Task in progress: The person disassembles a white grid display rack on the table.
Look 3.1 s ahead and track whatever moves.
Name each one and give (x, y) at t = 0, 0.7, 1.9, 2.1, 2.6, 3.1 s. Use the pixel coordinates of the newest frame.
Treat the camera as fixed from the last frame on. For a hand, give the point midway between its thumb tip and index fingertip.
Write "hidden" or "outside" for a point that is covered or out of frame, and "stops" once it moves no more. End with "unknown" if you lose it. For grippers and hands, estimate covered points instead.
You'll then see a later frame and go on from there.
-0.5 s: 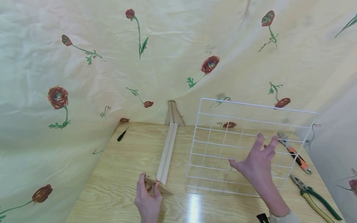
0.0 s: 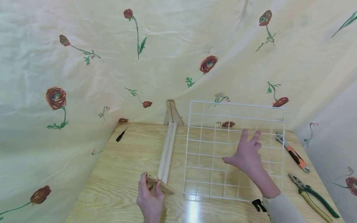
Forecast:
white wire grid panel: (235, 152) (226, 154) (221, 159) stops
right hand: (240, 144) (231, 146) (225, 152) stops

